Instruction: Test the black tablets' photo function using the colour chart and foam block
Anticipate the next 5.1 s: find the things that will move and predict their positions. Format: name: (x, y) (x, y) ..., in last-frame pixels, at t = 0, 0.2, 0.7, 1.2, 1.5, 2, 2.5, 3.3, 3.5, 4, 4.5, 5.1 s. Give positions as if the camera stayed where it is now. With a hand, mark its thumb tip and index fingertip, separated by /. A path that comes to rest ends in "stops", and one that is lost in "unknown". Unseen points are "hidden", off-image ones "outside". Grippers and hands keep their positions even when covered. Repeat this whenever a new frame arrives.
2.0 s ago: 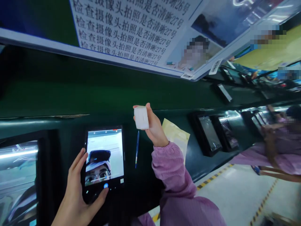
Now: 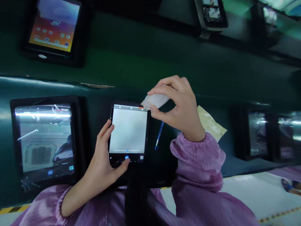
white foam block: (155, 100) (155, 100) (154, 99) (53, 85) (46, 87) (46, 87) (47, 87) (176, 134) (157, 134) (160, 134) (182, 130) (183, 128)
black tablet: (46, 143) (46, 143) (46, 143) (46, 143) (44, 139) (47, 136) (46, 137) (47, 142) (47, 143) (49, 142) (53, 144) (53, 144)
right hand: (149, 104)/(148, 95) (149, 104)/(148, 95) (146, 101)/(145, 94) (51, 94)/(23, 80) (43, 97)/(22, 83) (39, 96)/(24, 83) (40, 97)/(26, 84) (160, 139)/(180, 128) (133, 155)/(151, 130) (136, 152)/(160, 125) (170, 127)/(179, 115) (127, 115)/(122, 113)

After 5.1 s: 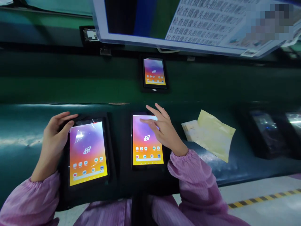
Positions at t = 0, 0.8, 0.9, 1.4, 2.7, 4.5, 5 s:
black tablet: (148, 140) (148, 140) (148, 140) (148, 140) (141, 113) (173, 74) (173, 74)
black tablet: (87, 154) (88, 153) (87, 153) (85, 152) (90, 119) (140, 75) (140, 75)
black tablet: (154, 72) (154, 72) (154, 72) (154, 72) (154, 72) (210, 82) (220, 75)
black foam tray: (155, 75) (155, 75) (155, 75) (155, 75) (155, 75) (206, 87) (215, 80)
left hand: (76, 119)/(69, 112) (76, 122)/(71, 114) (77, 123)/(71, 113) (76, 128)/(67, 114) (90, 148)/(65, 123) unknown
right hand: (146, 122)/(140, 123) (146, 121)/(140, 119) (146, 121)/(140, 119) (173, 154)/(169, 135) (144, 145)/(150, 124) (217, 87)/(219, 86) (240, 72)/(234, 74)

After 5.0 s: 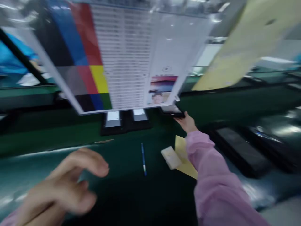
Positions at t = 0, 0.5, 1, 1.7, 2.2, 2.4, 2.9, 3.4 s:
black tablet: (171, 110) (147, 120) (93, 181) (96, 182) (95, 191) (96, 190) (99, 189) (84, 157)
black foam tray: (173, 112) (157, 123) (107, 194) (107, 194) (107, 194) (107, 194) (107, 194) hidden
right hand: (183, 106)/(182, 107) (172, 132)/(166, 133) (127, 209)/(127, 191) (108, 201)/(111, 174) (115, 188)/(117, 172) (118, 185)/(119, 170) (123, 166)/(119, 161) (105, 182)/(111, 132)

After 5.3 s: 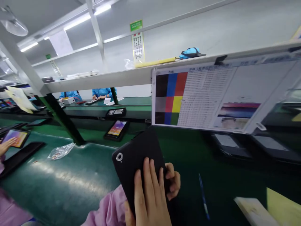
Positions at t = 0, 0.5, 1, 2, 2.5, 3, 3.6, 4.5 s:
black tablet: (141, 169) (140, 171) (177, 156) (172, 158) (158, 194) (149, 216) (149, 200) (148, 203)
right hand: (133, 192)/(133, 168) (128, 197)/(127, 174) (210, 172)/(200, 144) (188, 177)/(191, 151) outside/(250, 224) outside outside (270, 224)/outside

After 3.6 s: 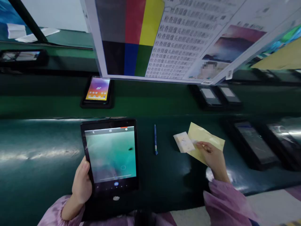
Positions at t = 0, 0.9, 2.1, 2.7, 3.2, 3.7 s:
black tablet: (112, 158) (111, 161) hidden (114, 164) (115, 159) (111, 164)
blue pen: (156, 139) (156, 139) (161, 135) (154, 154) stops
small white sticker: (196, 144) (200, 146) hidden (128, 158) (129, 156) (128, 160)
left hand: (88, 155)/(93, 152) (90, 156)/(101, 151) unknown
right hand: (196, 143)/(197, 145) (196, 144)/(198, 146) (152, 132)/(155, 134) (134, 145)/(145, 153) stops

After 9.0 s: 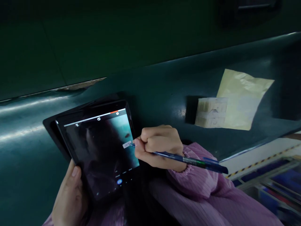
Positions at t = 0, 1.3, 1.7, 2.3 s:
blue pen: (181, 158) (183, 159) (192, 155) (158, 128)
right hand: (134, 139)/(156, 155) (138, 137)/(159, 154) (143, 132)/(162, 148) (139, 186)/(125, 182)

